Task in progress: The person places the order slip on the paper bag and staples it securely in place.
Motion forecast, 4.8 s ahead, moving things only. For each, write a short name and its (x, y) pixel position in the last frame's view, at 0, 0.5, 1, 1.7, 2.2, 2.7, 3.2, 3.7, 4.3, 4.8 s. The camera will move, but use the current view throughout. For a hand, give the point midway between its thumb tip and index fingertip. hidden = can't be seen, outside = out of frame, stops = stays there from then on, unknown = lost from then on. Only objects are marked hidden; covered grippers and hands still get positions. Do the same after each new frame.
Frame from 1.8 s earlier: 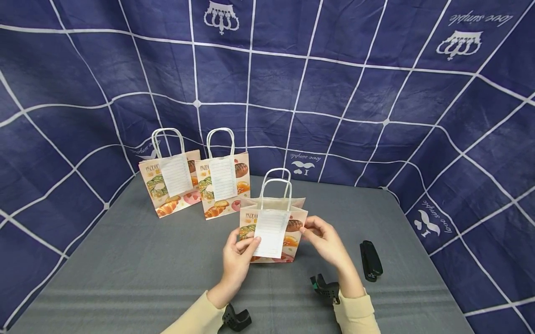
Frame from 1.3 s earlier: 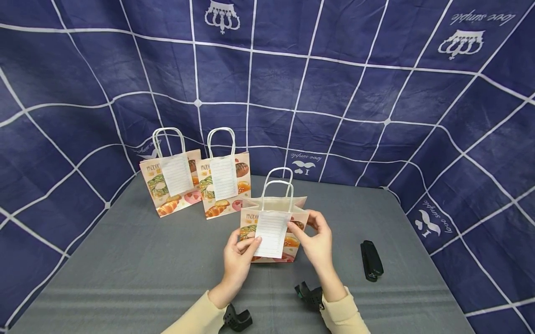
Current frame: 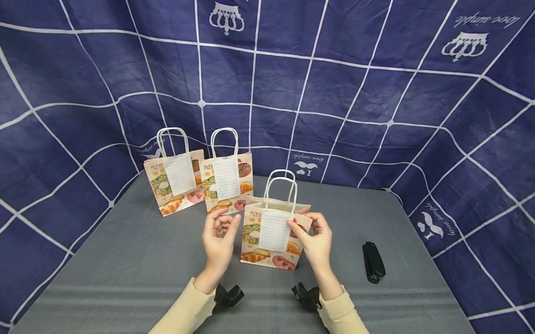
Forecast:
left hand: (228, 216) (243, 202) (253, 208) (257, 222) stops
right hand: (293, 223) (293, 223) (292, 224) (292, 223) (295, 217) (290, 225) (290, 226) (301, 222) (340, 212) (357, 219)

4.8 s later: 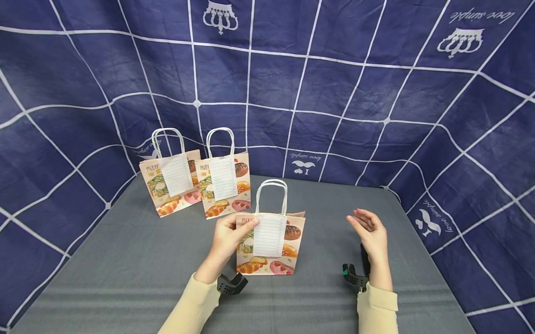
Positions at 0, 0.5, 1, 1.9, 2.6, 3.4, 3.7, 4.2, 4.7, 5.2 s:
black stapler: (367, 260) (367, 260) (367, 260) (367, 257) (356, 249) (338, 242) (330, 236) (326, 228) (319, 219) (302, 220)
right hand: (355, 217) (365, 222) (364, 230) (366, 239) (358, 232) (336, 221) (333, 217) (333, 208) (328, 199) (309, 196)

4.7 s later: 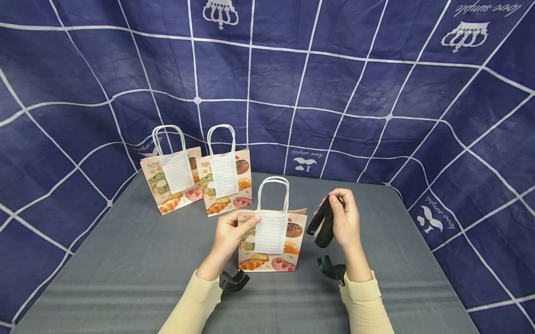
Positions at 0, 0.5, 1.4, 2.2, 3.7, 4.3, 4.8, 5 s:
black stapler: (324, 221) (310, 219) (284, 204) (278, 203) stops
left hand: (255, 219) (255, 219) (254, 220) (254, 220) (254, 220) (265, 223) stops
right hand: (330, 197) (311, 194) (276, 182) (269, 180) (269, 179) (268, 181) (267, 182) (264, 183)

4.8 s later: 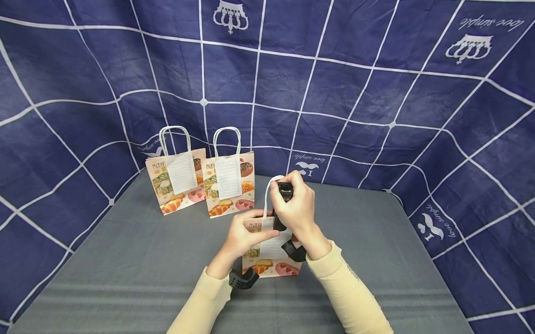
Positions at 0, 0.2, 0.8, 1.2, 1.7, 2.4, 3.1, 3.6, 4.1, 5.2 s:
right hand: (274, 185) (271, 186) (288, 189) (299, 204) (282, 224) stops

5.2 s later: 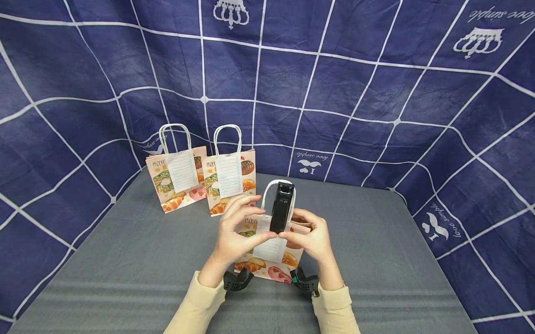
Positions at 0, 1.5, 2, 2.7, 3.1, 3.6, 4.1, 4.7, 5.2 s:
bread-print paper bag: (270, 250) (272, 249) (272, 246) (287, 222) (296, 208) (299, 201) (297, 194) (295, 189) (296, 186)
white order slip: (271, 242) (272, 242) (272, 237) (288, 212) (298, 199) (300, 190) (298, 185) (297, 180) (297, 176)
black stapler: (282, 208) (274, 208) (262, 203) (248, 195) (246, 194) (242, 198) (242, 202) (245, 210) (246, 214)
left hand: (267, 225) (271, 221) (260, 218) (245, 206) (241, 202) (236, 203) (236, 206) (241, 215) (242, 219)
right hand: (281, 225) (281, 225) (288, 227) (307, 206) (316, 192) (316, 182) (313, 175) (312, 170) (312, 166)

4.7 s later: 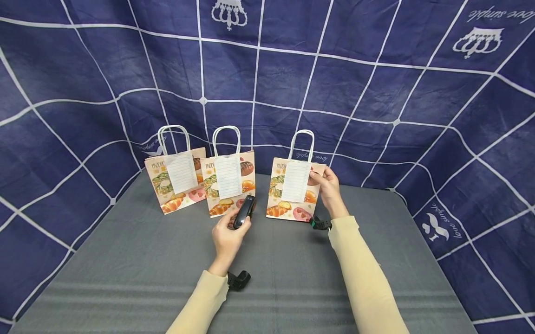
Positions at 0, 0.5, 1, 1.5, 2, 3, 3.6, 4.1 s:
right hand: (311, 170) (311, 167) (310, 165) (315, 166) (316, 164) stops

